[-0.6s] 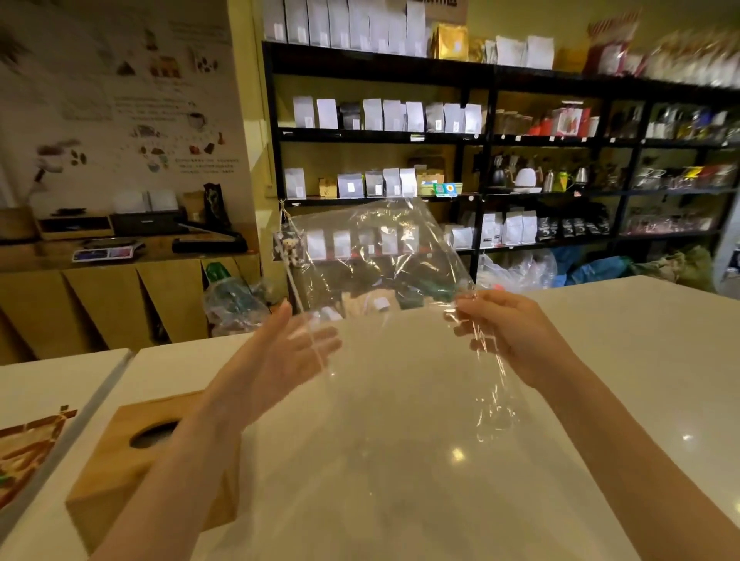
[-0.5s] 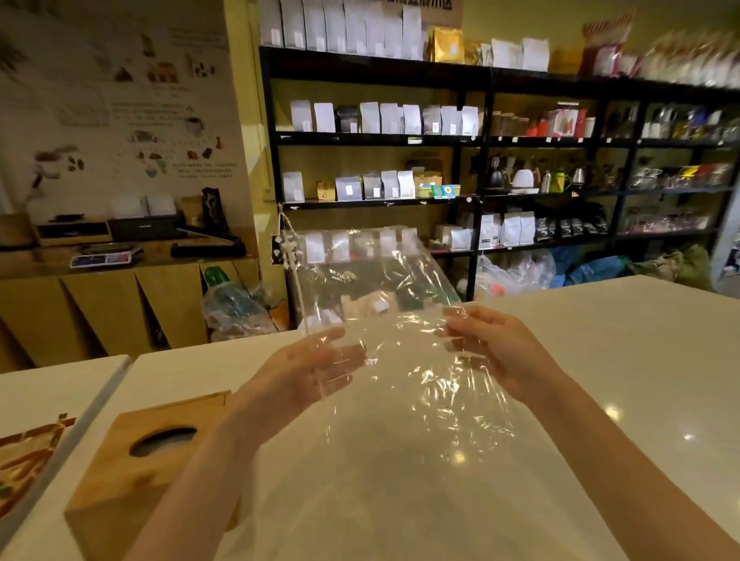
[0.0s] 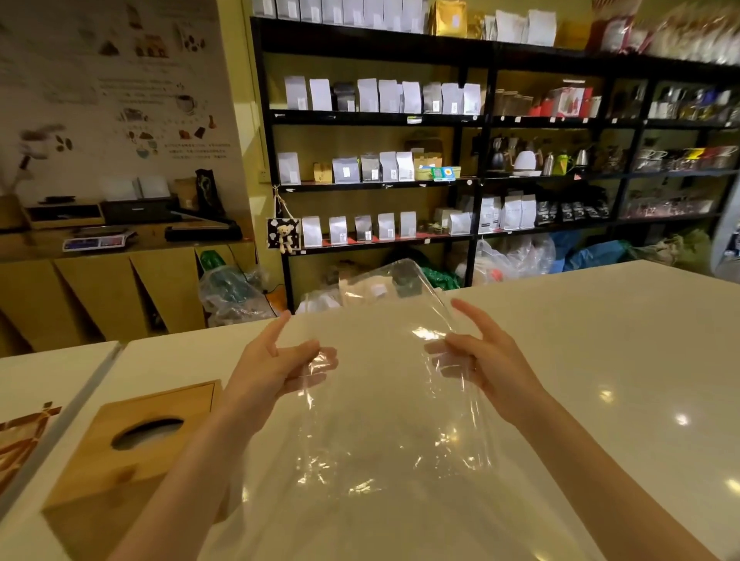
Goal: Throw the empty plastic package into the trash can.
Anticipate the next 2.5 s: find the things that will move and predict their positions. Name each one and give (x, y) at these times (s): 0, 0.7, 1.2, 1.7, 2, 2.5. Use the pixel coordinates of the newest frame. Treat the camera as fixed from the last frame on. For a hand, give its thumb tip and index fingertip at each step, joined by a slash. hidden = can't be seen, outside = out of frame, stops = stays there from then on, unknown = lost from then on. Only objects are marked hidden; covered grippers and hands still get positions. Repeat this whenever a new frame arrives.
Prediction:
clear empty plastic package: (391, 379) (374, 469) hidden outside outside outside
left hand: (319, 342)/(296, 308) (282, 417)/(275, 405) unknown
right hand: (448, 336)/(442, 306) (418, 388)/(414, 384) outside outside outside outside

